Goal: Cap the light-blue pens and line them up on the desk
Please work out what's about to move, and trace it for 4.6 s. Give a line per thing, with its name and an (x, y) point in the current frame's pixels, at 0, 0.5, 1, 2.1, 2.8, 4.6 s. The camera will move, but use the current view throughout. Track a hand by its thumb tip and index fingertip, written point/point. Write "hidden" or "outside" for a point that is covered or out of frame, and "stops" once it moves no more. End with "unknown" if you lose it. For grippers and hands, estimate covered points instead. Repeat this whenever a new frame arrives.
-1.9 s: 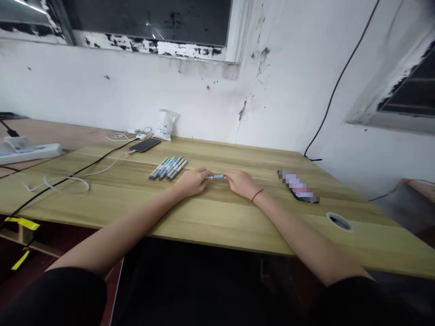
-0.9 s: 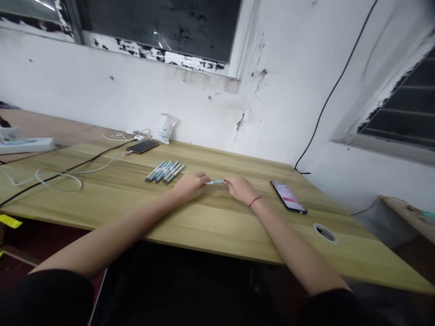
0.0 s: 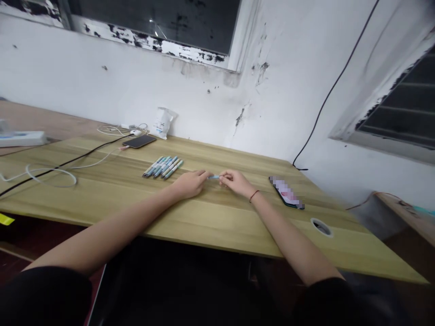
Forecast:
light-blue pen: (209, 177) (210, 178) (209, 178) (206, 180) (208, 181) (200, 188)
right hand: (219, 178)/(219, 181) (219, 173)/(219, 182) (219, 174)/(219, 180) (218, 177)/(218, 176) (217, 177)/(217, 177) (217, 187)/(213, 185)

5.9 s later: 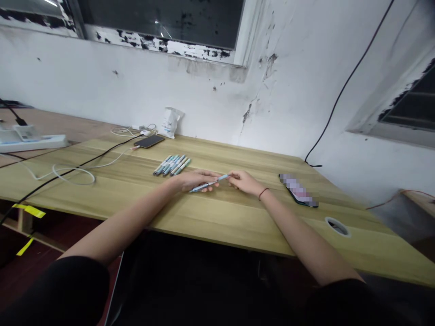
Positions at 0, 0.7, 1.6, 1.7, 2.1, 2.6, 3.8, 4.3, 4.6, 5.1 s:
light-blue pen: (210, 184) (210, 182) (210, 182) (210, 182) (209, 183) (209, 185) (209, 183) (209, 182) (212, 180) (217, 178)
left hand: (218, 180)/(223, 179) (218, 177)/(219, 180) (218, 178)/(217, 182) (219, 178)/(215, 183) (218, 179)/(220, 177) (218, 181)/(221, 181) (218, 181)/(221, 180) (217, 180)/(220, 180) (218, 176)/(219, 180) (218, 178)/(219, 184)
right hand: (226, 178)/(226, 183) (231, 170)/(231, 168) (228, 176)/(227, 172) (227, 176)/(228, 173) (226, 176)/(226, 177) (226, 175)/(226, 176) (228, 171)/(228, 180) (226, 176)/(225, 175) (228, 174)/(227, 173) (234, 166)/(234, 177)

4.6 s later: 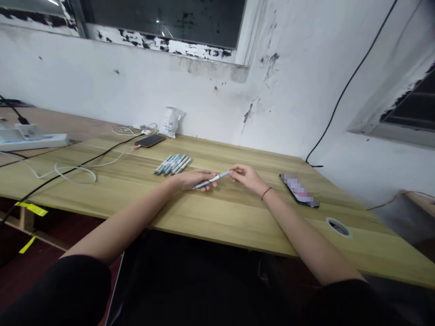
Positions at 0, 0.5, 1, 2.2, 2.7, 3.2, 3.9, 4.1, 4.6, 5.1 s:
light-blue pen: (213, 180) (218, 178) (216, 176) (217, 174) (220, 170) (245, 163) (243, 169) stops
left hand: (219, 176)/(220, 180) (219, 178)/(220, 184) (219, 175)/(221, 183) (217, 177)/(213, 183) (216, 174)/(214, 171) (205, 166)/(204, 157) (193, 166)/(192, 162) (192, 166)/(192, 162) stops
right hand: (228, 174)/(228, 173) (235, 166)/(235, 176) (233, 169)/(232, 168) (232, 173)/(230, 174) (237, 171)/(233, 176) (252, 165)/(251, 169) (244, 175)/(245, 179) (242, 173)/(244, 178) stops

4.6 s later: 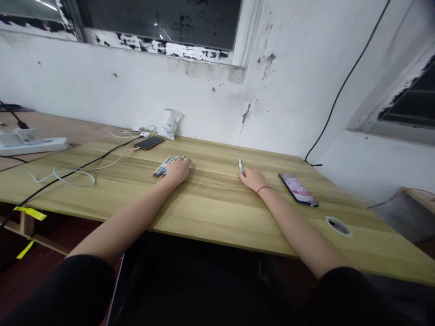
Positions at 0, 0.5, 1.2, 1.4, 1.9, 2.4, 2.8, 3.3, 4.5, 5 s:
light-blue pen: (241, 168) (241, 167) (235, 166) stops
light-blue pen: hidden (190, 165) (194, 164) (201, 164) (204, 159) (209, 158) (219, 165) (221, 169) (223, 171) (221, 173)
left hand: (186, 166)/(190, 162) (189, 166)/(191, 163) (193, 165)/(196, 161) (201, 166)/(205, 160) (205, 161)/(207, 158) (208, 156)/(206, 155) (211, 167)/(212, 158) (211, 169)/(218, 165) (211, 169)/(216, 163) (212, 171)/(208, 171)
right hand: (241, 173)/(243, 176) (239, 173)/(242, 177) (233, 170)/(235, 175) (232, 171)/(234, 176) (231, 171)/(234, 177) (233, 160)/(220, 173) (235, 172)/(237, 176) (234, 178)/(234, 184) stops

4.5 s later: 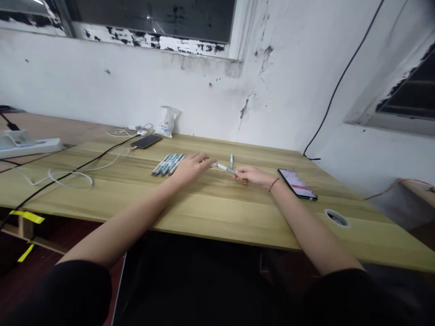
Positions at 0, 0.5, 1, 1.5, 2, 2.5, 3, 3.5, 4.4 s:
light-blue pen: (222, 168) (220, 170) (220, 168) (218, 169) (220, 173) (213, 183) (212, 183) (210, 184) (208, 185)
left hand: (210, 167)/(214, 160) (211, 168)/(207, 168) (210, 166)/(216, 163) (209, 166)/(204, 169) (222, 174)/(222, 180) (222, 176)/(224, 178) (224, 175)/(222, 182) (225, 174)/(222, 181) (223, 180)/(225, 174)
right hand: (233, 174)/(235, 179) (232, 172)/(236, 180) (233, 178)/(230, 182) (236, 170)/(232, 172) (231, 165)/(231, 175) (229, 167)/(233, 177) (227, 169)/(230, 178) (226, 171)/(227, 176) (226, 174)/(224, 174)

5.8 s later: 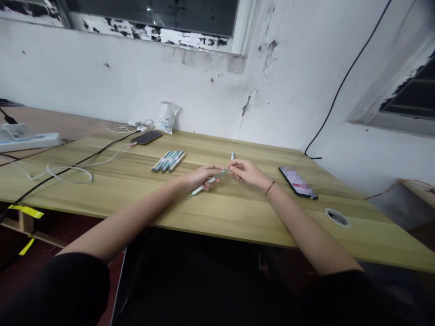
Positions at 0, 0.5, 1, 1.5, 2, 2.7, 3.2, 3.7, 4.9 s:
left hand: (223, 172)/(226, 171) (222, 176)/(226, 171) (221, 172)/(223, 175) (224, 177)/(222, 176) (224, 176)/(221, 173) (222, 172)/(221, 178) (222, 171)/(224, 171) (223, 171)/(224, 173) (221, 172)/(220, 179)
right hand: (228, 168)/(228, 170) (230, 167)/(231, 170) (232, 167)/(233, 168) (232, 164)/(234, 162) (232, 166)/(232, 163) (231, 165)/(232, 168) (232, 165)/(231, 166) stops

